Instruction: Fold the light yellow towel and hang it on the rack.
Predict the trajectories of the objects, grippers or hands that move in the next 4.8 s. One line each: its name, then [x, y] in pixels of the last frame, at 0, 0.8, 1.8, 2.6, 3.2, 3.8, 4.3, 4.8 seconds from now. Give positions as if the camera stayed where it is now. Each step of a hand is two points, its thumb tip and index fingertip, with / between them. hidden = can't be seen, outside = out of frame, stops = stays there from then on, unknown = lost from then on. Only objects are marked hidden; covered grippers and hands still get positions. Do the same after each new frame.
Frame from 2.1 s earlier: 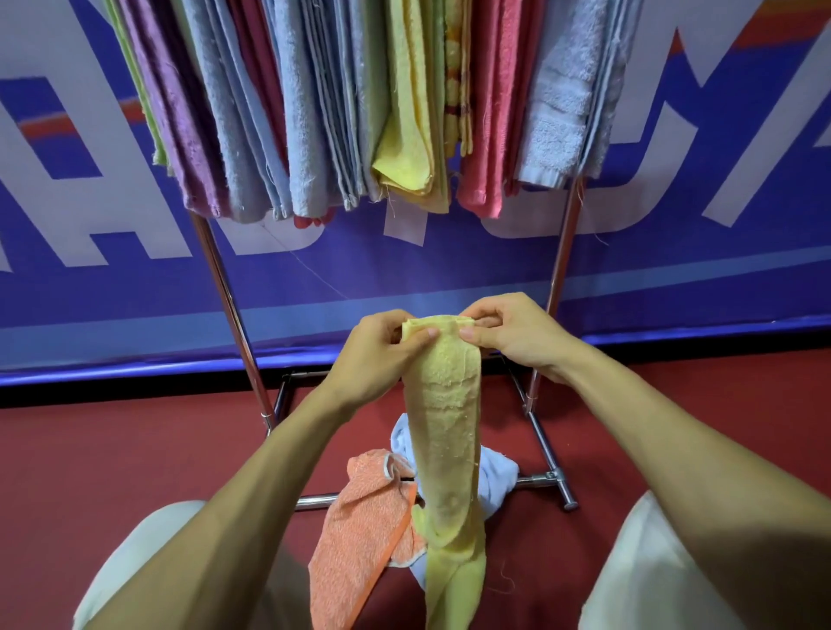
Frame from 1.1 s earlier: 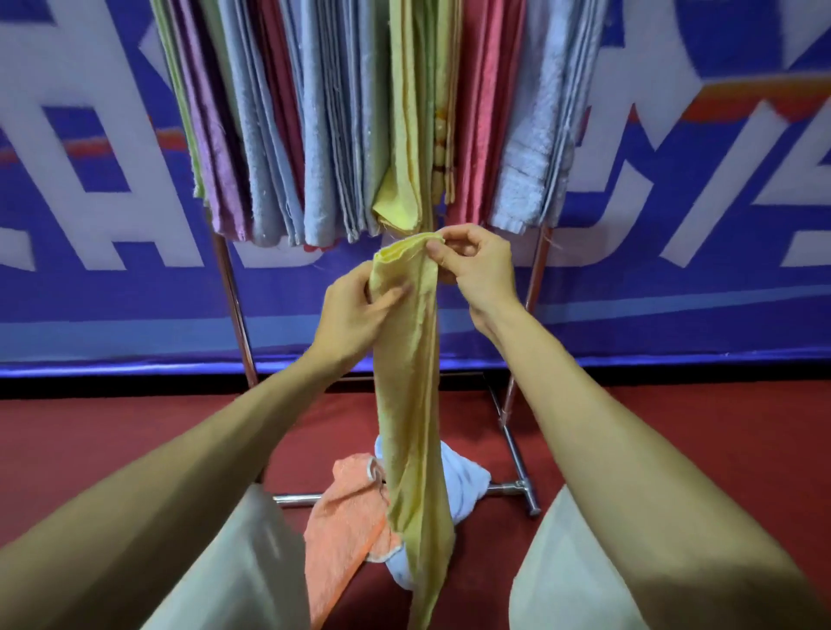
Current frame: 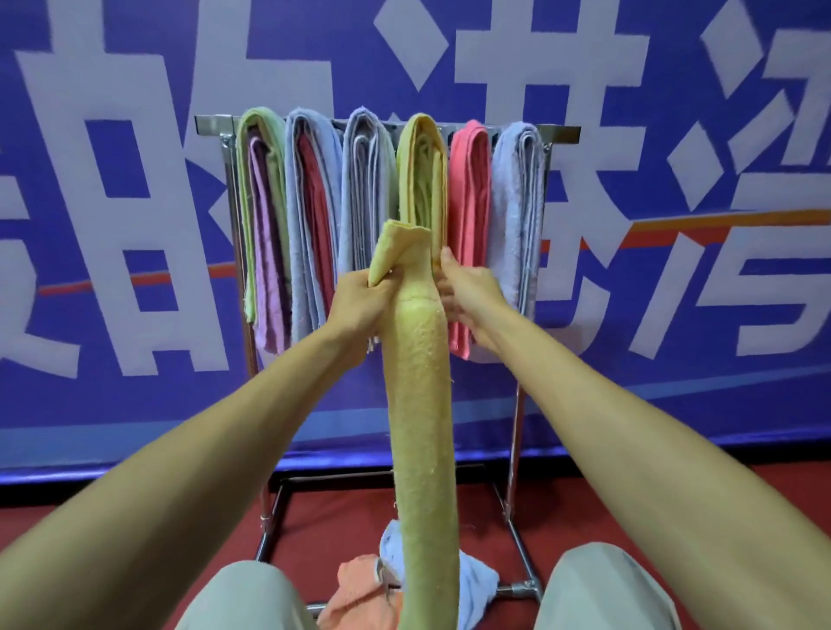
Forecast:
light yellow towel: [423, 435] [423, 446] [443, 477] [421, 454] [425, 487] [426, 473] [421, 455] [480, 347]
left hand: [399, 269]/[402, 291] [358, 410]/[359, 401] [438, 445]/[443, 452] [404, 411]/[404, 418] [418, 420]/[427, 418] [429, 441]/[438, 437] [439, 403]/[438, 411] [469, 281]/[475, 293]
right hand: [439, 251]/[429, 282] [428, 431]/[428, 431] [452, 411]/[448, 416] [427, 414]/[417, 408] [439, 418]/[455, 434] [428, 437]/[423, 449] [454, 382]/[439, 391] [508, 244]/[494, 238]

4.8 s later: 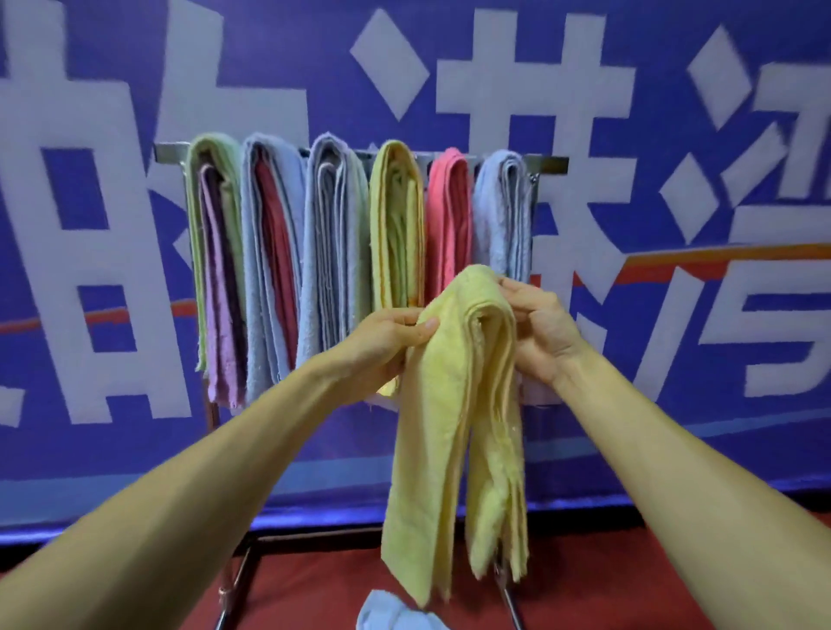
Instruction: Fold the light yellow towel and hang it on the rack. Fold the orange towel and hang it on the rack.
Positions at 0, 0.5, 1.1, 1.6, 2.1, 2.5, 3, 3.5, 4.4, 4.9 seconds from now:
light yellow towel: [452, 416] [472, 270] [478, 232] [437, 256] [460, 251] [458, 254] [452, 255] [469, 327] stops
left hand: [444, 326]/[452, 340] [448, 160]/[464, 171] [407, 145]/[416, 147] [424, 154]/[431, 166] [467, 256]/[453, 232] [478, 301]/[471, 287] [436, 343]/[431, 323] [421, 409]/[443, 397] outside outside
right hand: [489, 284]/[471, 278] [482, 145]/[475, 148] [474, 151]/[476, 159] [471, 157]/[466, 159] [467, 243]/[460, 260] [488, 250]/[479, 276] [445, 286]/[439, 323] [465, 432]/[471, 441] outside outside

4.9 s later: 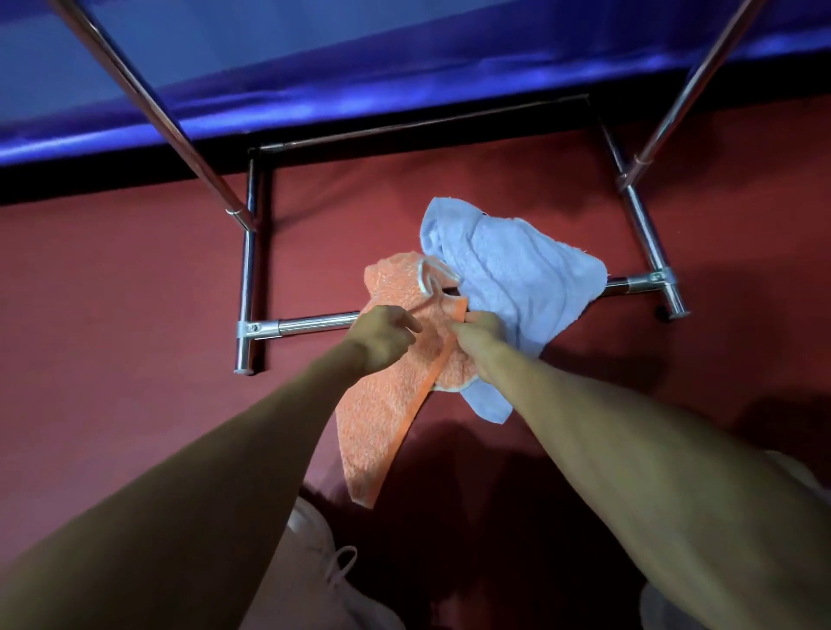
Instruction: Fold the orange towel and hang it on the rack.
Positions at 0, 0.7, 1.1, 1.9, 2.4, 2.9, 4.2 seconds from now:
left hand: [401, 339]/[418, 336] [431, 188]/[482, 141] outside unknown
right hand: [442, 321]/[442, 326] [500, 79]/[506, 100] outside outside [683, 72]/[713, 97] unknown

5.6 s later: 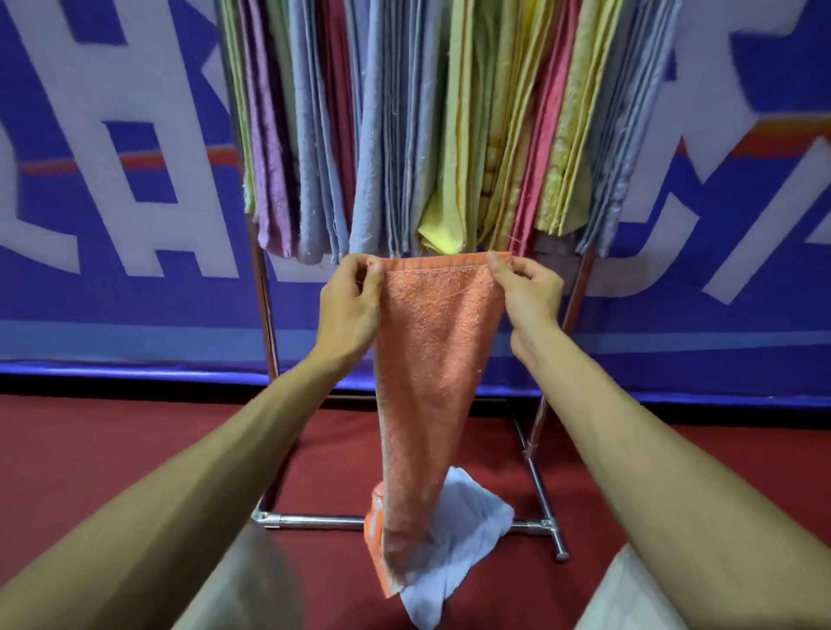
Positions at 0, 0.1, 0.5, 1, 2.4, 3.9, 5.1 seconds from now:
orange towel with white trim: [426, 396] [425, 385] [454, 302] [456, 317] [441, 438] [453, 454] [443, 438]
left hand: [377, 258]/[384, 269] [374, 227]/[378, 237] outside/[362, 2] [372, 30]/[383, 40] [401, 330]/[411, 338] [427, 399]/[470, 358] [433, 322]/[429, 324]
right hand: [485, 254]/[487, 265] [488, 215]/[492, 226] outside/[539, 15] [561, 39]/[558, 53] [499, 330]/[495, 345] [453, 343]/[453, 356] [463, 325]/[458, 331]

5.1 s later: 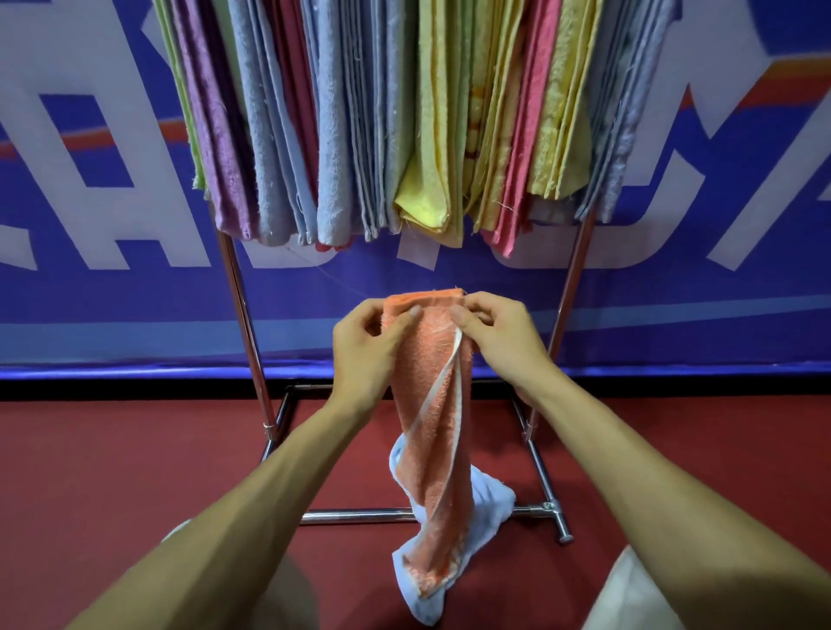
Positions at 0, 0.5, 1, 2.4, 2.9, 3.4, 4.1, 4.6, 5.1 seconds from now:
orange towel with white trim: [434, 435] [451, 341] [505, 222] [490, 280] [432, 347] [449, 389] [432, 408] [431, 418] [407, 389]
left hand: [417, 306]/[413, 308] [417, 89]/[426, 116] outside outside [315, 203]/[305, 189] [429, 330]/[450, 356] [431, 331]/[431, 325] [418, 324]/[420, 322] [379, 304]/[373, 301]
right hand: [452, 307]/[446, 314] [471, 85]/[454, 92] outside [519, 88]/[456, 156] [443, 305]/[427, 306] [449, 316]/[440, 313] [459, 300]/[441, 320] [444, 328]/[429, 352] [444, 421]/[431, 419]

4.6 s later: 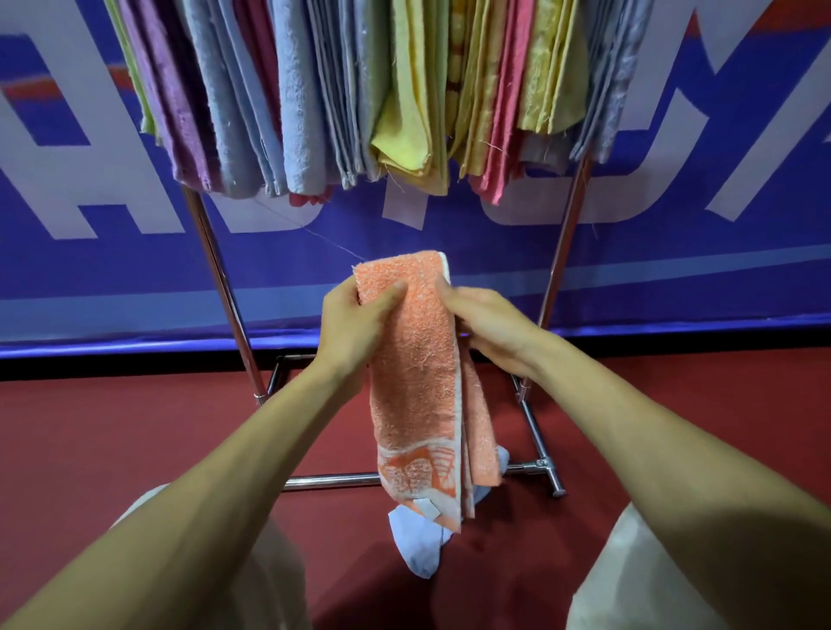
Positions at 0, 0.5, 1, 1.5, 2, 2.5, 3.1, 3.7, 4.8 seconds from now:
orange towel with white trim: [418, 377] [392, 349] [398, 346] [397, 353] [396, 344] [398, 375] [448, 335] [472, 323] [456, 367]
left hand: [401, 279]/[403, 276] [358, 258]/[352, 256] [390, 276]/[395, 272] [378, 300]/[387, 276] [388, 294]/[364, 253] [386, 318]/[393, 302] [437, 373]/[442, 355] [477, 370]/[482, 354] [425, 287]/[435, 298]
right hand: [429, 281]/[414, 309] [433, 381]/[420, 380] [414, 379]/[403, 340] [400, 401]/[385, 366] [418, 388]/[406, 372] [461, 348]/[426, 335] [465, 248]/[454, 239] [479, 247]/[488, 205] [455, 315]/[450, 287]

